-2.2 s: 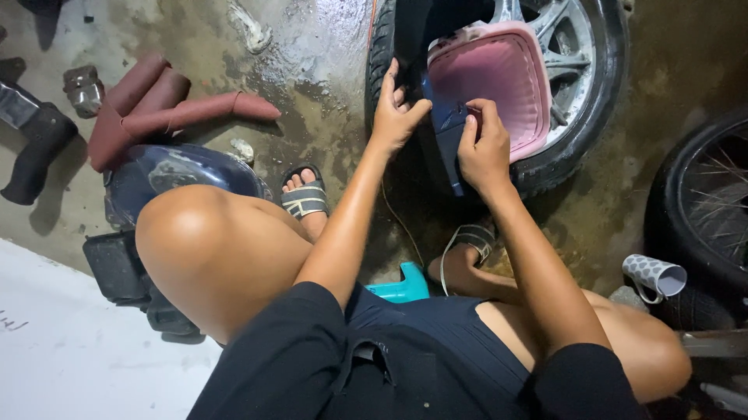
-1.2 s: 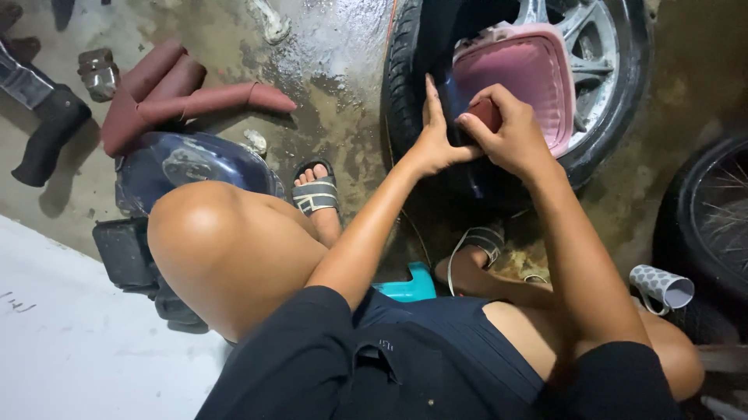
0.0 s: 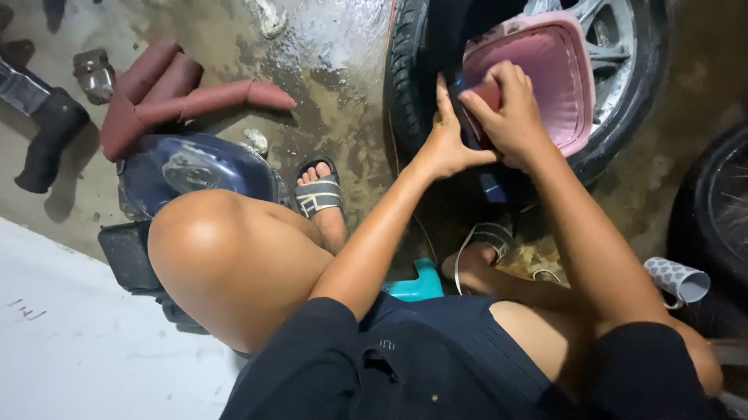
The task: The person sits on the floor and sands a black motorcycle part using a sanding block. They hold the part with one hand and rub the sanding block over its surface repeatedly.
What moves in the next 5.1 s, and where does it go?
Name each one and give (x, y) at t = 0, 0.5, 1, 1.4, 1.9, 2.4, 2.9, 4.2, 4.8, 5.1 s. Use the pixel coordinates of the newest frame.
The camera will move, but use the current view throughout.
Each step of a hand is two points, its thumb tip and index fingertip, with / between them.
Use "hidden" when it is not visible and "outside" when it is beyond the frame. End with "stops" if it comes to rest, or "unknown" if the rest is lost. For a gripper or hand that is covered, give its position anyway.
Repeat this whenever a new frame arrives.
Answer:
black motorcycle part: (456, 70) (458, 68) (484, 77) (475, 69) (470, 72) (477, 67) (489, 56) (529, 35) (511, 50) (511, 52)
reddish-brown sanding pad: (484, 100) (481, 99) (492, 117) (488, 103) (485, 110) (490, 77) (572, 76) (520, 103) (518, 62) (507, 78)
pink plastic basin: (528, 84) (528, 84) (528, 84) (528, 84) (528, 84) (528, 84) (540, 92) (539, 122) stops
left hand: (497, 156)/(438, 74) (500, 156)/(437, 73) (517, 168)/(464, 77) (516, 155)/(448, 87) (513, 146)/(451, 87) (512, 142)/(457, 74) (503, 132)/(469, 50) (497, 141)/(471, 76) stops
right hand: (467, 95)/(491, 90) (464, 95)/(488, 86) (474, 112)/(495, 95) (471, 98)/(489, 96) (463, 108)/(482, 108) (472, 72)/(480, 78) (548, 71)/(588, 83) (511, 95)/(513, 99) (497, 66)/(505, 77) (489, 87)/(494, 97)

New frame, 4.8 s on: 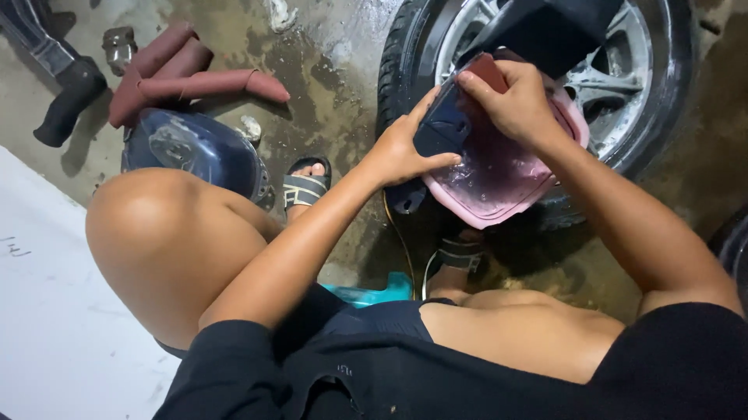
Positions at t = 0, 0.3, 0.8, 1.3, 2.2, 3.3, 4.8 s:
black motorcycle part: (475, 63) (474, 65) (485, 50) (486, 54) (476, 64) (475, 66) (462, 72)
reddish-brown sanding pad: (483, 77) (474, 92) (472, 96) (465, 104) hidden (500, 130) (449, 120)
right hand: (459, 78)/(469, 91) (453, 99)/(461, 111) (446, 103)/(461, 116) (441, 115)/(455, 122) (505, 121)/(466, 69) (500, 138)/(485, 126) (453, 126)/(444, 109)

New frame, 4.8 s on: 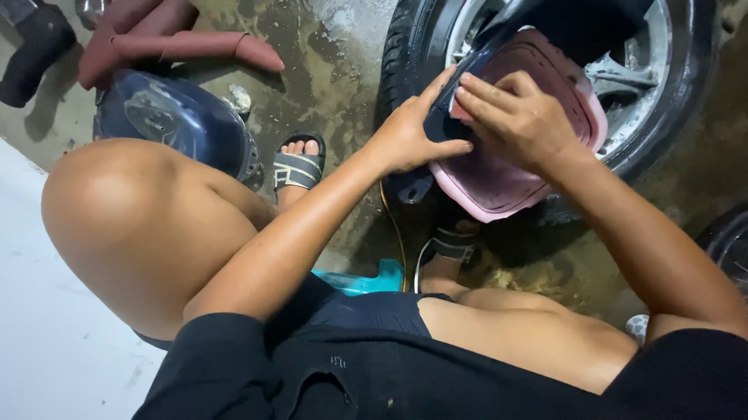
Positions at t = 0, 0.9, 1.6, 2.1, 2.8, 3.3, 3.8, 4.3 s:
reddish-brown sanding pad: (464, 105) (475, 86) (485, 71) (484, 72) (485, 70) (470, 96) (461, 102) (462, 102)
right hand: (467, 113)/(459, 93) (473, 94)/(473, 79) (480, 76)/(491, 61) (479, 80)/(486, 62) (478, 80)/(487, 61) (469, 105)/(466, 85) (459, 110)/(460, 97) (457, 108)/(462, 97)

